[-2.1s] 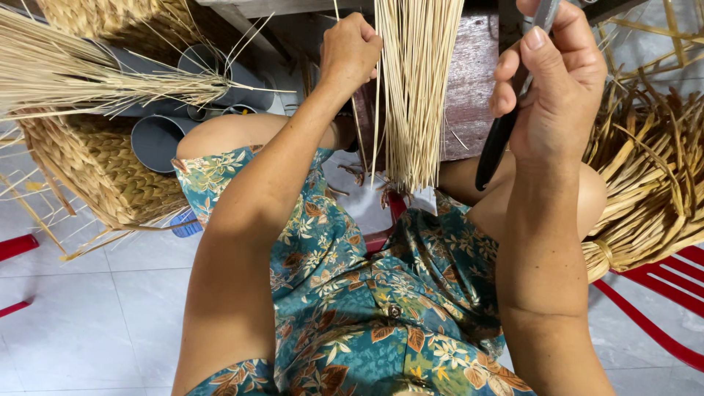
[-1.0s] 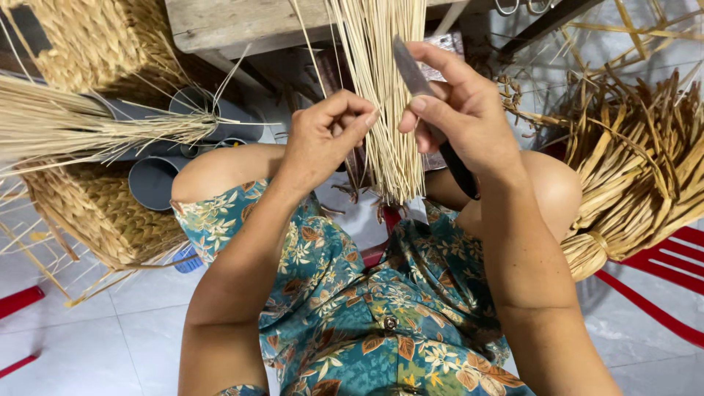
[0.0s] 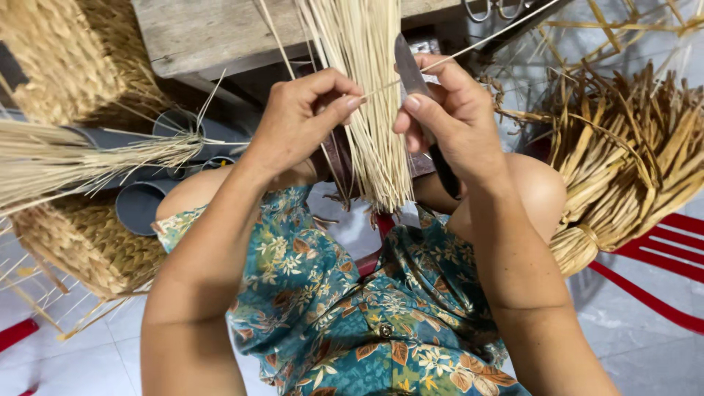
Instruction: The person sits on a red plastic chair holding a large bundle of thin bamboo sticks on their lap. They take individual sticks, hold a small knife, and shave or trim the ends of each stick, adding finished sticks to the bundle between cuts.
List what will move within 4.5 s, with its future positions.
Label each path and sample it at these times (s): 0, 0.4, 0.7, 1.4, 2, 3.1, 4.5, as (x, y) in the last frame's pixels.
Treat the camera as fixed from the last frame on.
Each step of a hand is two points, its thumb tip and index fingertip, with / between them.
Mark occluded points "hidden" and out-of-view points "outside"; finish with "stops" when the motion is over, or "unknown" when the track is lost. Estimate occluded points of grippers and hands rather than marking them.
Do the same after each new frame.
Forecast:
small black-handled knife: (425, 116) (436, 107) (507, 96) (411, 137) (526, 98) (554, 106) (435, 117)
thin bamboo stick: (453, 57) (463, 44) (443, 59) (446, 55) (432, 62) (424, 58) (395, 74)
left hand: (355, 101)/(358, 96) (358, 97)/(361, 98) (310, 102)/(314, 104) (347, 107)/(350, 107) (312, 108)/(317, 110) (292, 95)/(297, 97) (366, 94)/(372, 70)
right hand: (411, 98)/(408, 64) (425, 79)/(422, 61) (511, 57)/(509, 41) (403, 112)/(397, 71) (543, 52)/(551, 28) (589, 38)/(602, 13) (430, 88)/(425, 56)

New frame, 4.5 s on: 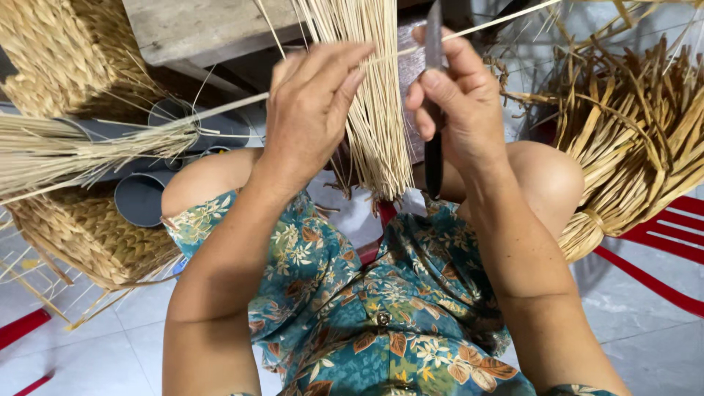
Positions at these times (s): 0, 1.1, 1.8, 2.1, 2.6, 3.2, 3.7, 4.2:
small black-handled knife: (433, 101) (544, 88) (491, 87) (558, 88) (437, 104) (440, 94) (368, 122) (385, 110)
bundle of thin bamboo sticks: (368, 82) (368, 82) (368, 82) (368, 82) (368, 82) (368, 82) (368, 82) (379, 68)
thin bamboo stick: (391, 56) (348, 48) (367, 74) (333, 65) (370, 76) hidden hidden hidden
left hand: (360, 79)/(366, 53) (323, 71)/(329, 67) (338, 89)/(340, 87) (319, 72)/(324, 71) (350, 91)/(353, 89) (202, 11)/(209, 15) (280, 25)/(267, 16) (345, 45)/(346, 35)
right hand: (428, 71)/(423, 37) (573, 12)/outside (494, 35)/(500, 5) (602, 5)/outside (428, 73)/(428, 37) (433, 59)/(423, 43) (331, 93)/(323, 69) (348, 74)/(345, 40)

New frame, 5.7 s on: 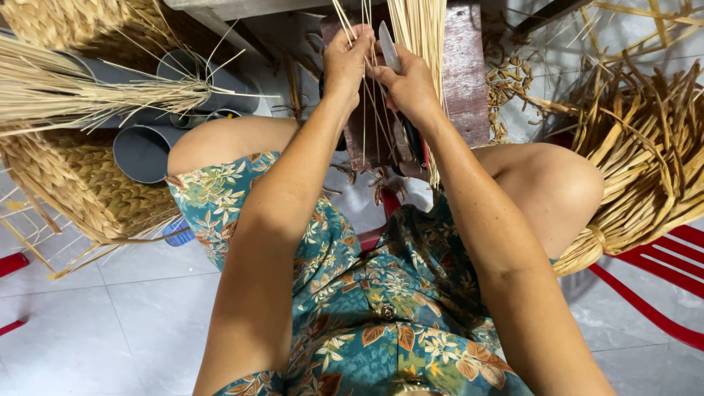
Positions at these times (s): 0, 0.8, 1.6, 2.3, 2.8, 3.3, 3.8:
small black-handled knife: (401, 93) (406, 95) (410, 96) (423, 88) (424, 85) (423, 89) (419, 90)
left hand: (377, 7)/(377, 1) (378, 12)/(381, 16) (368, 5)/(377, 11) (400, 17)/(396, 17) (368, 4)/(371, 15) (382, 11)/(383, 15) (366, 6)/(375, 16)
right hand: (362, 56)/(361, 34) (366, 55)/(368, 36) (372, 53)/(373, 50) (389, 39)/(391, 14) (391, 36)/(397, 7) (387, 43)/(388, 24) (381, 43)/(382, 28)

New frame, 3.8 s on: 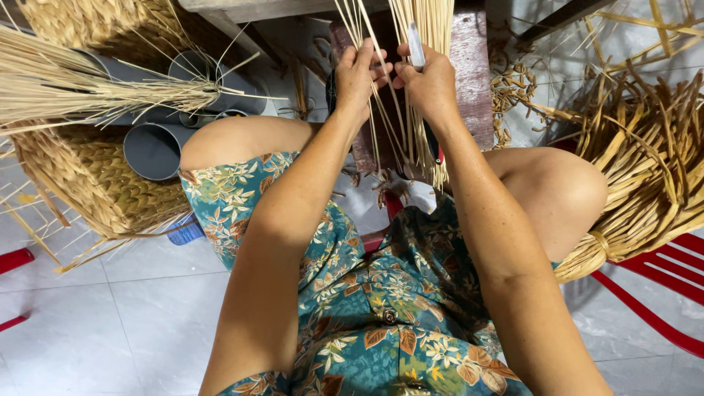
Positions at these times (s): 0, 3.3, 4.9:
small black-handled knife: (425, 93) (546, 37) (573, 18)
left hand: (374, 11)/(383, 21) (368, 81)/(376, 79) (173, 32)/(156, 26)
right hand: (388, 47)/(389, 33) outside outside

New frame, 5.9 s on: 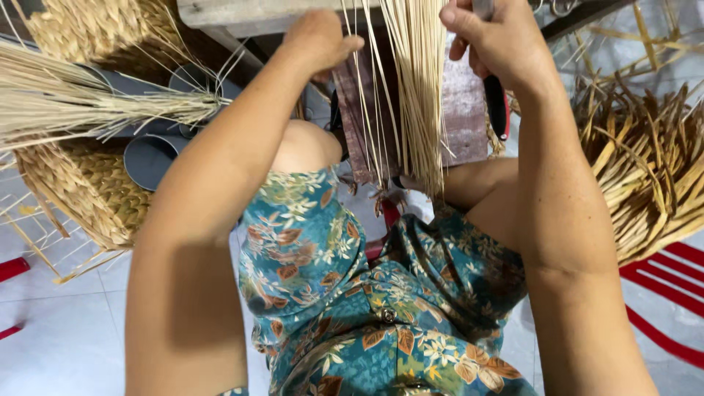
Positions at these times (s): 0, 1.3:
small black-handled knife: (491, 61) (422, 69)
left hand: (375, 38)/(341, 30) (382, 13)/(381, 34)
right hand: (443, 9)/(448, 19) (375, 55)/(374, 19)

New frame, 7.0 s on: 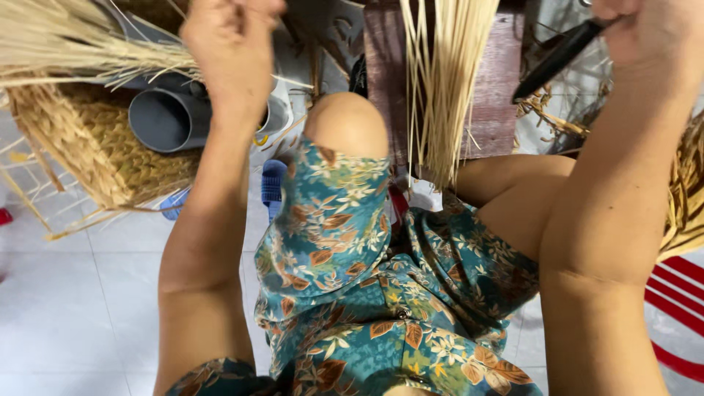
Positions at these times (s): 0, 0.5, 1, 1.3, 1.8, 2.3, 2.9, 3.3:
small black-handled knife: hidden (505, 43) (491, 60) (484, 68) (481, 71) (491, 70) (513, 66) (556, 72)
bundle of thin bamboo sticks: (456, 75) (456, 75) (456, 75) (449, 69) (459, 58) (453, 63) (451, 68) (457, 69)
left hand: outside (511, 53)/(489, 55) (415, 47)/(391, 43) (437, 33)/(398, 38) (455, 9)/(451, 18) (424, 9)/(431, 13) (424, 7)/(411, 13) (415, 5)/(415, 10)

